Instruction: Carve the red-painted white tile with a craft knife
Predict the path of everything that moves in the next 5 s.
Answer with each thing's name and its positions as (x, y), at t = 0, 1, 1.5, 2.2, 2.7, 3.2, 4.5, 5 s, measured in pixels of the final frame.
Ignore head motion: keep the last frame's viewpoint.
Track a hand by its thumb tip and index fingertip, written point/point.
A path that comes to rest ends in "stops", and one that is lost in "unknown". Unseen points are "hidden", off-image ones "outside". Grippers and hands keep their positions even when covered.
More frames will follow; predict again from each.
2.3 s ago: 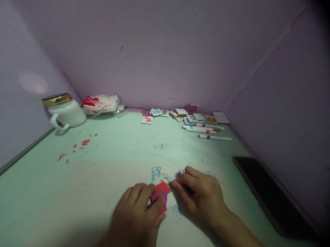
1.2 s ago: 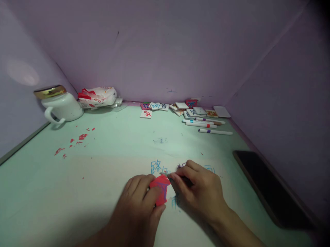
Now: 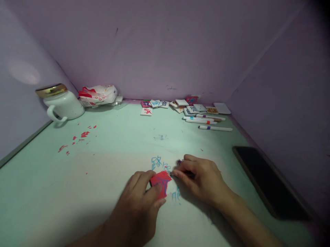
craft knife: (181, 174) (191, 165) (180, 175) (180, 174) (181, 176) stops
right hand: (175, 170)/(178, 177) (188, 161)/(187, 168) (177, 169)/(178, 174) (175, 169)/(177, 176) (176, 173)/(179, 180) (176, 170)/(177, 175) (177, 173)/(182, 181) (177, 174)/(181, 180)

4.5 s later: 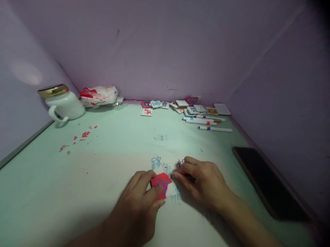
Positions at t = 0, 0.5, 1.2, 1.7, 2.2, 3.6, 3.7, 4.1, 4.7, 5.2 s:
red-painted white tile: (162, 186) (163, 185) (162, 187) (162, 187) (168, 194) (161, 189) stops
craft knife: (183, 176) (183, 176) (183, 177) (193, 166) (184, 171) (188, 164) (184, 172) (178, 169) (177, 178) (176, 177)
left hand: (154, 195)/(162, 194) (154, 195)/(162, 195) (155, 195)/(162, 196) (158, 193)/(160, 190) (161, 203)/(164, 196) (157, 195)/(162, 186) (156, 195)/(162, 187) (155, 195)/(160, 188) (155, 196)/(160, 190) (157, 196)/(162, 188)
right hand: (176, 173)/(182, 181) (176, 174)/(181, 181) (176, 174)/(181, 181) (186, 161)/(186, 170) (183, 169)/(182, 172) (184, 162)/(184, 167) (182, 168)/(181, 171) (180, 165)/(182, 173) (175, 172)/(176, 178) (173, 172)/(178, 180)

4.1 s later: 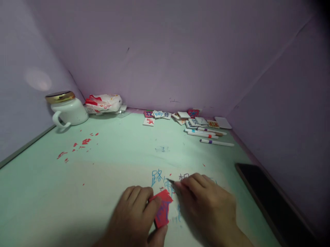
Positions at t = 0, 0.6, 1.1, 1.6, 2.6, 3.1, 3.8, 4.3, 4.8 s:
red-painted white tile: (163, 207) (164, 210) (164, 209) (164, 210) (164, 210) (164, 210) (142, 180) (160, 241) outside
craft knife: (180, 186) (179, 196) (178, 195) (177, 197) (180, 198) (183, 202) (197, 183) (197, 185) (178, 229)
left hand: (156, 216)/(161, 207) (155, 216)/(161, 209) (157, 217)/(163, 207) (158, 218)/(162, 208) (159, 218)/(164, 212) (157, 219)/(164, 210) (135, 178)/(148, 187) (158, 224)/(147, 221) (132, 178)/(138, 188)
right hand: (182, 182)/(184, 190) (177, 189)/(178, 196) (175, 189)/(180, 199) (177, 191)/(185, 204) (177, 192)/(182, 204) (178, 195)/(183, 205) (191, 177)/(191, 185) (191, 180)/(190, 185) (159, 244)/(169, 220)

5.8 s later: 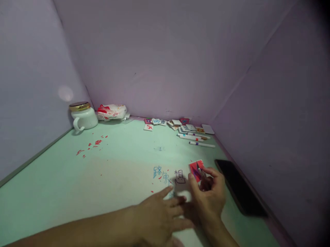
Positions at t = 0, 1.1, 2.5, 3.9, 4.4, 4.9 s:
red-painted white tile: (199, 173) (153, 182) (154, 190) stops
craft knife: (203, 177) (171, 171) (167, 182) stops
left hand: outside/(195, 224) (164, 207)/(163, 193) (146, 200)/(155, 187) (150, 197)/(157, 188) stops
right hand: (191, 174)/(202, 171) (168, 169)/(169, 174) (164, 178)/(166, 184) (164, 177)/(165, 183) (165, 179)/(167, 185) (166, 179)/(171, 187)

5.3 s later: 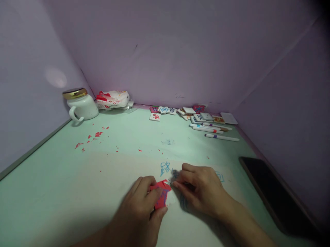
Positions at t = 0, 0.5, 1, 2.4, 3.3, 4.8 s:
craft knife: (180, 185) (191, 174) (192, 171) (191, 173) (188, 174) (182, 187)
left hand: (158, 202)/(166, 195) (159, 203)/(164, 193) (146, 184)/(161, 177) (146, 169)/(155, 166) (161, 201)/(157, 192) (158, 201)/(165, 194)
right hand: (176, 182)/(184, 190) (186, 169)/(186, 176) (188, 167)/(187, 173) (185, 168)/(185, 174) (183, 172)/(183, 176) (177, 183)/(181, 191)

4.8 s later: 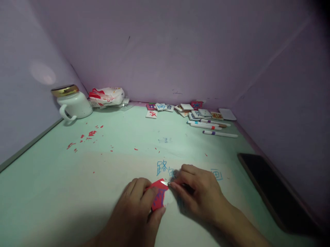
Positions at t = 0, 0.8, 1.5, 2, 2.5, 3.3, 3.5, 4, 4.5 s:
craft knife: (178, 187) (180, 191) (182, 193) (182, 194) (179, 191) (182, 194) (184, 193) (194, 180) (173, 194)
left hand: (154, 202)/(161, 194) (156, 201)/(160, 201) (158, 203)/(158, 207) (158, 202)/(159, 206) (156, 204)/(160, 202) (153, 208)/(158, 204) (156, 207)/(157, 203) (151, 193)/(154, 193) (152, 181)/(159, 186)
right hand: (173, 183)/(178, 190) (176, 188)/(182, 196) (177, 188)/(183, 198) (178, 189)/(184, 200) (174, 187)/(180, 198) (175, 190)/(184, 201) (176, 189)/(186, 200) (173, 187)/(180, 189) (164, 201)/(170, 200)

